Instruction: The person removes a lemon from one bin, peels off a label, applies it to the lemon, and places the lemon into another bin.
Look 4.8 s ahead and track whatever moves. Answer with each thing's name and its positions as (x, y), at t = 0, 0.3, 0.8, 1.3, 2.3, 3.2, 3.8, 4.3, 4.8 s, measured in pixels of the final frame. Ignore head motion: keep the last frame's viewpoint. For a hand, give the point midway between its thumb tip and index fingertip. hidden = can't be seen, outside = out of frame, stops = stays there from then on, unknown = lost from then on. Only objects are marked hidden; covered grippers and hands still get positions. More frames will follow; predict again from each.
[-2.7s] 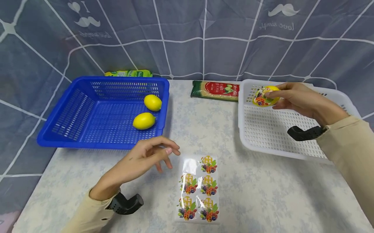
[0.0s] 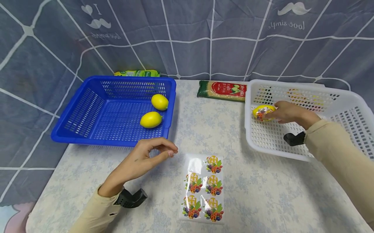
yellow lemon: (151, 120) (151, 120) (151, 120) (151, 120) (153, 120) (151, 115) (160, 105) (188, 116) (201, 124)
left hand: (172, 152) (169, 147) (148, 116) (146, 113) (152, 118) (151, 114) (161, 105) (188, 115) (195, 121)
right hand: (268, 112) (270, 102) (241, 128) (191, 144) (163, 134) (163, 134) (178, 109) (192, 110) (203, 116)

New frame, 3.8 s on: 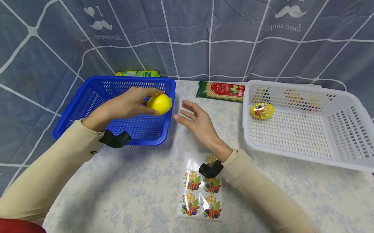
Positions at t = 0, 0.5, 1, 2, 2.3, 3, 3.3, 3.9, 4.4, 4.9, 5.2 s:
yellow lemon: (160, 104) (187, 115) (199, 123) (205, 131) stops
left hand: (161, 104) (186, 114) (194, 120) (202, 126) (201, 128) (201, 127) (200, 127) (201, 129) (198, 128) (208, 157) (208, 160)
right hand: (177, 108) (191, 110) (202, 115) (207, 129) stops

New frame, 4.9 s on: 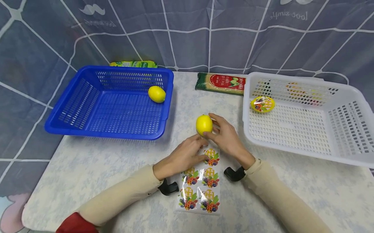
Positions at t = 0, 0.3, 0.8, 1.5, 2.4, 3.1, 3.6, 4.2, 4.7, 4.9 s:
colorful fruit sticker: (212, 158) (212, 158) (212, 158) (212, 158) (211, 159) (212, 160) (210, 163) (209, 162) (204, 159) (200, 152)
left hand: (206, 152) (207, 155) (208, 155) (209, 157) (209, 158) (207, 159) (205, 160) (206, 159) (204, 162) (200, 155)

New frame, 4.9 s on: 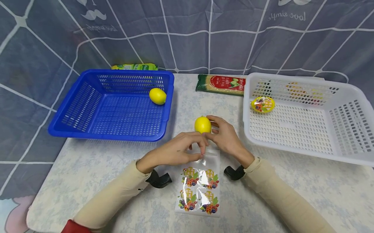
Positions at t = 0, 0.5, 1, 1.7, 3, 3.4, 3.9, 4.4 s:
colorful fruit sticker: (200, 153) (203, 126) stops
left hand: (201, 156) (194, 121) (197, 119) (199, 118) (199, 120) (198, 117) (197, 125) (198, 127)

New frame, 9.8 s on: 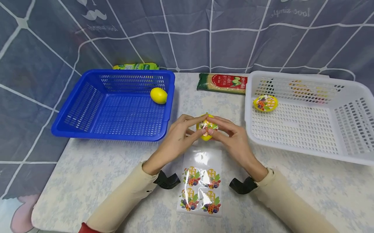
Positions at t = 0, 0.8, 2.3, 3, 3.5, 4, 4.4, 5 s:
yellow lemon: (207, 127) (206, 135) (213, 120) (289, 85) (294, 99) (288, 107) stops
colorful fruit sticker: (207, 128) (206, 140) (213, 126) (289, 81) (293, 95) (289, 103) stops
left hand: (205, 123) (199, 133) (201, 120) (178, 132) (175, 137) stops
right hand: (207, 125) (208, 137) (212, 127) (285, 79) (288, 92) (284, 102) (286, 103) (289, 97)

